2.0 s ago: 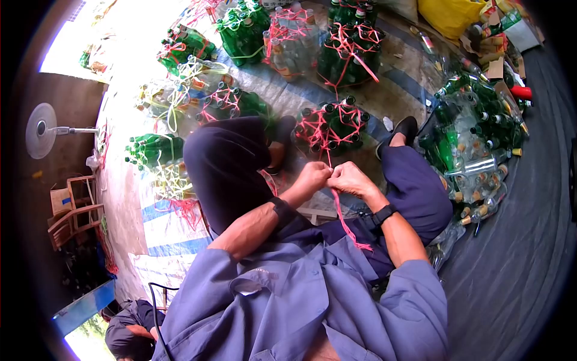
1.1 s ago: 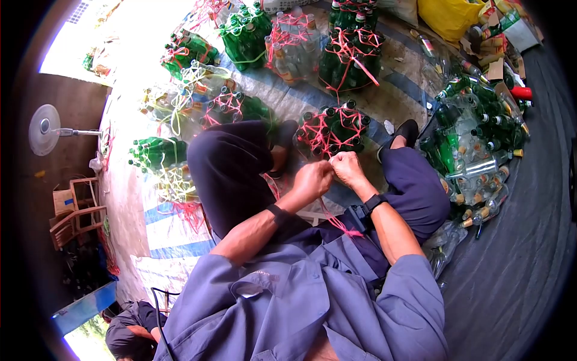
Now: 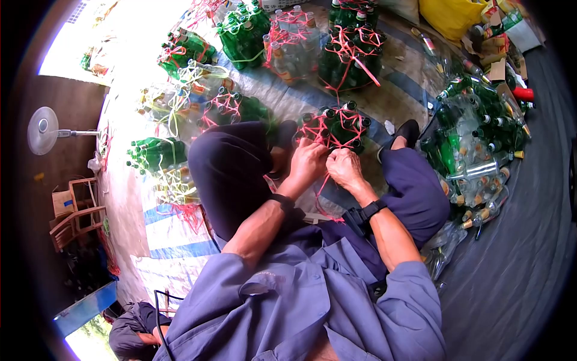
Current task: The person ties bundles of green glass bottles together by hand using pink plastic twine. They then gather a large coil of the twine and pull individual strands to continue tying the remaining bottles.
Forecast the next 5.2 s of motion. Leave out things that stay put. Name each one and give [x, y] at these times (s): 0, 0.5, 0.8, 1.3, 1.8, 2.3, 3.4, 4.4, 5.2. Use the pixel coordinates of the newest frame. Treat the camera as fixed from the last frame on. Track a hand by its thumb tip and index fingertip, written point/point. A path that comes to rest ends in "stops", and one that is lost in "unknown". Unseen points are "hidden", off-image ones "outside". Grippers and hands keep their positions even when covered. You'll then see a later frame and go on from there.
pink plastic twine strand: [326, 176] [335, 165] [332, 153] [330, 151] [327, 145] [326, 144] stops
left hand: [328, 153]/[326, 151] [325, 150]/[324, 149] [323, 147]/[323, 144] [323, 144]/[323, 140] [321, 142]/[320, 140] [321, 141]/[319, 140] [323, 141]/[321, 139] [322, 145]/[322, 143] [315, 142]/[317, 138]
right hand: [331, 154]/[332, 158] [332, 150]/[334, 153] [336, 145]/[338, 147] [336, 151]/[335, 153] [333, 135]/[333, 137] [334, 132]/[334, 134] [331, 137]/[335, 138] [324, 143]/[329, 147] [325, 146]/[329, 146]

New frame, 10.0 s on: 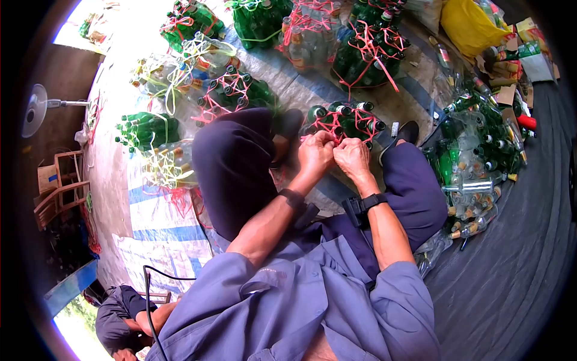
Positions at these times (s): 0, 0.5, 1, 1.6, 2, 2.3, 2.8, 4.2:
pink plastic twine strand: [335, 143] [337, 149] [339, 154] stops
left hand: [330, 140]/[329, 136] [333, 141]/[331, 138] [331, 141]/[329, 138] [333, 140]/[332, 138] [329, 139]/[331, 138] [328, 141]/[330, 138] [329, 145]/[332, 140] [332, 156]/[335, 146]
right hand: [338, 145]/[340, 146] [338, 156]/[341, 157] [342, 166]/[343, 167] [344, 173]/[346, 172] [352, 164]/[352, 169] [356, 157]/[355, 161] [356, 153]/[354, 155] [346, 153]/[348, 159]

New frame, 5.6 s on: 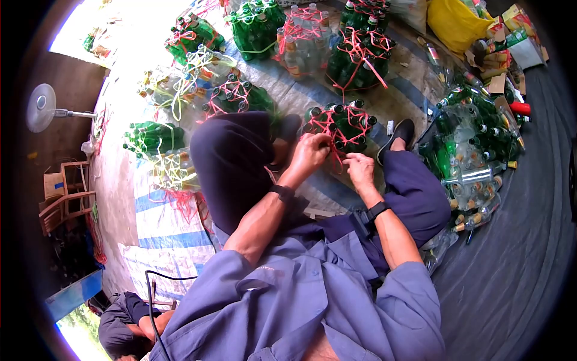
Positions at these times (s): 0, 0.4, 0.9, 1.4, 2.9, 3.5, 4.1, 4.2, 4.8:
pink plastic twine strand: [337, 155] [335, 156] [337, 154] [340, 161] [345, 154] [347, 152] [342, 146] [342, 144] [335, 161]
left hand: [328, 146]/[330, 135] [323, 140]/[326, 134] [340, 154]/[332, 140] [330, 149]/[332, 143] [335, 150]/[333, 143] [329, 140]/[330, 139] [326, 139]/[333, 128] [326, 139]/[334, 124] [319, 138]/[319, 135]
right hand: [349, 158]/[345, 155] [336, 164]/[333, 155] [338, 159]/[335, 160] [343, 154]/[348, 163] [351, 145]/[353, 148] [353, 144]/[355, 151] [355, 141]/[349, 139] [354, 142]/[348, 142] [341, 171]/[335, 176]

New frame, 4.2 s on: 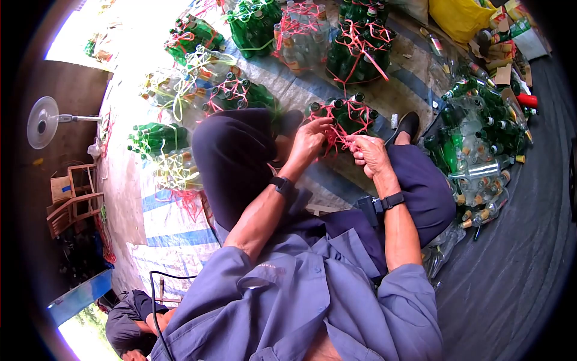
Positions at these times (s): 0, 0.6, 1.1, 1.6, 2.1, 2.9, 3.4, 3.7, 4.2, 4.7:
pink plastic twine strand: [342, 139] [334, 157] [333, 171] [339, 177] [349, 186] [333, 186] [329, 177] [329, 176] [335, 178] [343, 179]
left hand: [325, 134]/[333, 119] [318, 134]/[318, 130] [336, 157]/[336, 164] [338, 192]/[337, 192] [336, 215]/[334, 211] [332, 153]/[337, 155] [333, 157]/[338, 163] [335, 162]/[338, 169] [337, 174]/[341, 179] [328, 153]/[328, 149]
right hand: [354, 137]/[348, 137] [340, 168]/[334, 173] [330, 204]/[327, 210] [359, 145]/[354, 152] [340, 147]/[337, 153] [342, 178]/[343, 183] [335, 146]/[338, 156] [338, 148]/[341, 153] [334, 149]/[333, 154] [337, 151]/[343, 156]

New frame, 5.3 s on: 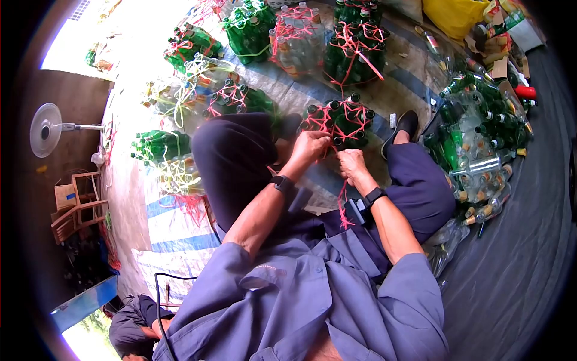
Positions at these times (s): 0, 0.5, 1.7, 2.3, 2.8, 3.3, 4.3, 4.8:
pink plastic twine strand: [343, 176] [348, 176] [346, 172] [335, 153] [335, 157] [333, 156] [330, 147] [326, 136]
left hand: [327, 136]/[330, 134] [329, 142]/[325, 140] [330, 143]/[333, 136] [333, 150]/[336, 144] [328, 145]/[329, 136] [328, 146]/[328, 139] [328, 146]/[325, 142] [329, 145]/[327, 137]
right hand: [334, 153]/[338, 158] [340, 151]/[339, 154] [336, 153]/[335, 154] [334, 155]/[332, 157] [336, 154]/[334, 157] [334, 154]/[334, 160] [329, 156]/[332, 161] [329, 137]/[333, 141]

